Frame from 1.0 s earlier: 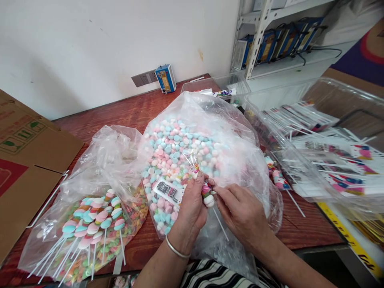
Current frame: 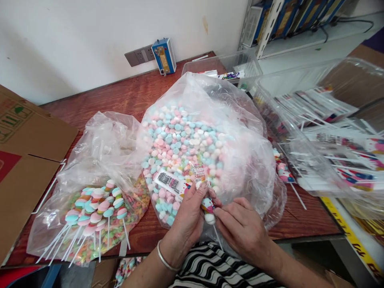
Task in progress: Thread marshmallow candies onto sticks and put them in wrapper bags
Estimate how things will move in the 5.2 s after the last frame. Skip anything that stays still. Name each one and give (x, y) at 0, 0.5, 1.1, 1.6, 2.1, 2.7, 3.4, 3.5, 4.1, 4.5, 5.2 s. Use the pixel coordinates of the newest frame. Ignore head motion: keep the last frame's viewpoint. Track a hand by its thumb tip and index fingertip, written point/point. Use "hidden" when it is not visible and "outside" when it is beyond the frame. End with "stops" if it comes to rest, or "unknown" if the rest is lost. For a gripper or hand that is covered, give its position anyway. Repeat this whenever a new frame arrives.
pastel marshmallow skewer: (206, 206) (204, 203) (197, 187) (201, 179) (208, 176) (204, 183) (208, 182) (209, 182) (202, 175) (201, 177) (204, 167)
clear printed wrapper bag: (201, 184) (190, 186) (185, 171) (191, 170) (196, 163) (194, 167) (196, 166) (196, 171) (194, 166) (195, 168) (199, 158)
left hand: (205, 183)/(209, 188) (196, 177)/(196, 178) (189, 163)/(190, 168) (202, 171)/(200, 165) (189, 161)/(197, 157) (192, 151)/(197, 151) (200, 157)/(199, 156) (202, 158)/(202, 157) (193, 157)/(201, 155) (184, 151)/(193, 151) (209, 153)/(208, 152)
right hand: (219, 217)/(212, 216) (221, 220)/(219, 223) (218, 211)/(213, 210) (221, 196)/(211, 203) (226, 200)/(219, 209) (226, 202)/(218, 212) (224, 204)/(220, 194) (225, 202)/(220, 197) (222, 201)/(219, 206) (223, 199)/(219, 211) (221, 199)/(217, 204)

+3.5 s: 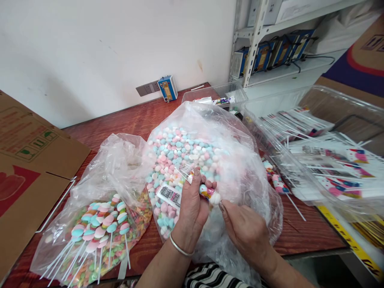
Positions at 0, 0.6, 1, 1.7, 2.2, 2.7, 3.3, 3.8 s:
pastel marshmallow skewer: (206, 191) (200, 185) (199, 187) (201, 178) (201, 181) (210, 175) (209, 174) (202, 174)
clear printed wrapper bag: (194, 181) (192, 177) (193, 179) (196, 170) (198, 175) (208, 170) (205, 169) (198, 171)
left hand: (198, 169)/(199, 169) (191, 168)/(198, 167) (184, 164)/(191, 164) (204, 165)/(204, 164) (200, 161)/(200, 159) (219, 176)/(219, 171) (213, 181)/(216, 184) (213, 185)/(215, 189)
right hand: (222, 211)/(217, 207) (219, 210)/(217, 216) (219, 208)/(217, 221) (218, 208)/(215, 214) (217, 210)/(215, 216) (221, 196)/(217, 197) (221, 195)/(217, 199) (222, 189)/(218, 191)

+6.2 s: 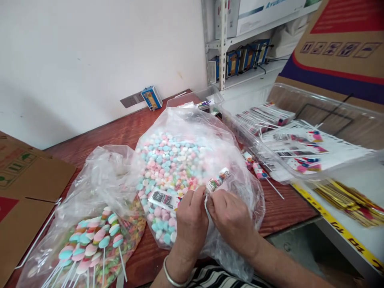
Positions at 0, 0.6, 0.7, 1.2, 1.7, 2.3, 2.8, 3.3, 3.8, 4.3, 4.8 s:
pastel marshmallow skewer: (214, 184) (205, 184) (206, 183) (197, 174) (201, 174) (193, 173) (197, 222) (193, 226) (190, 229) (117, 258) hidden
clear printed wrapper bag: (217, 181) (210, 179) (210, 178) (198, 169) (202, 170) (194, 167) (197, 229) (193, 231) (188, 234) (115, 264) hidden
gold twist tie: (207, 192) (199, 194) (200, 194) (200, 190) (198, 189) (192, 189) (195, 196) hidden hidden hidden hidden
left hand: (202, 197)/(205, 188) (194, 195)/(197, 184) (195, 195)/(199, 187) (197, 188)/(197, 191) (196, 190)/(197, 187) (192, 188)/(193, 188) (189, 194)/(193, 199) (152, 223)/(195, 209) (145, 228)/(199, 224) (121, 284)/(118, 252) unknown
right hand: (210, 195)/(213, 207) (201, 200)/(203, 210) (202, 198)/(204, 208) (200, 187)/(199, 187) (201, 188)/(202, 193) (191, 187)/(192, 190) (195, 193)/(200, 197) (203, 200)/(205, 208) (198, 206)/(198, 207) (159, 233)/(164, 235) (180, 196)/(181, 200)

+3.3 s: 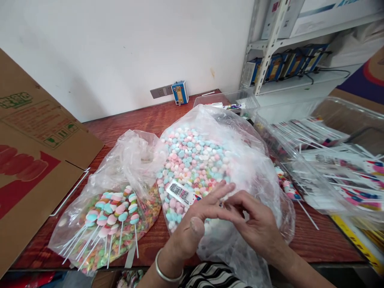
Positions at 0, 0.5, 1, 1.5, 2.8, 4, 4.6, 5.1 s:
pastel marshmallow skewer: (215, 228) (210, 229) (139, 235) hidden hidden hidden hidden hidden
clear printed wrapper bag: (214, 233) (208, 234) (137, 240) hidden hidden hidden hidden hidden
clear printed wrapper bag: (182, 194) (182, 194) (182, 194) (184, 196) (185, 193) (188, 198) outside (104, 230)
pastel marshmallow skewer: (133, 210) (133, 210) (133, 210) (133, 210) (133, 210) (133, 210) (151, 201) (166, 193)
left hand: (194, 215)/(228, 212) (184, 217)/(233, 229) (142, 260)/(138, 229) unknown
right hand: (231, 205)/(232, 213) (222, 209)/(221, 210) (178, 224)/(181, 227) (197, 194)/(198, 198) (198, 187)/(203, 198) (202, 194)/(200, 201) unknown

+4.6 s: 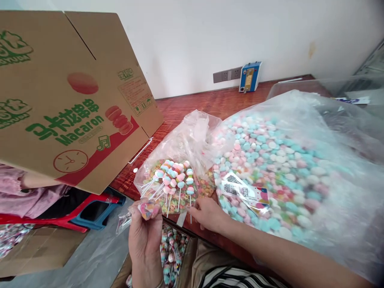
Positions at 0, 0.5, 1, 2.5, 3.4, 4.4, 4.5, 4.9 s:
clear printed wrapper bag: (139, 213) (173, 189) (228, 178) (265, 183) (267, 176) (271, 180) (270, 180) (279, 181)
pastel marshmallow skewer: (210, 181) (227, 180) (277, 199) (288, 206) (286, 203) (288, 204) stops
left hand: (138, 205)/(140, 210) (175, 181)/(175, 186) (231, 171)/(227, 173) (269, 173)/(267, 177) (284, 182)/(288, 189) (269, 174)/(282, 189) (269, 172)/(283, 190) (277, 177)/(289, 184)

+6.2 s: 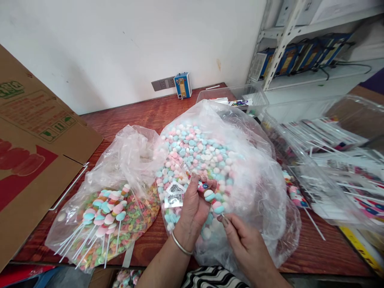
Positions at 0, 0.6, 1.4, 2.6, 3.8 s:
clear printed wrapper bag: (194, 179) (192, 176) (200, 181) (199, 174) (199, 170)
pastel marshmallow skewer: (209, 195) (205, 189) (210, 193) (211, 189) (213, 187)
left hand: (196, 173)/(199, 179) (193, 169)/(199, 180) (200, 173)/(206, 178) (200, 166)/(204, 169) (200, 166)/(207, 170)
right hand: (222, 222)/(219, 231) (220, 214)/(216, 211) (222, 219)/(221, 226) (226, 213)/(221, 214) (228, 207)/(227, 205)

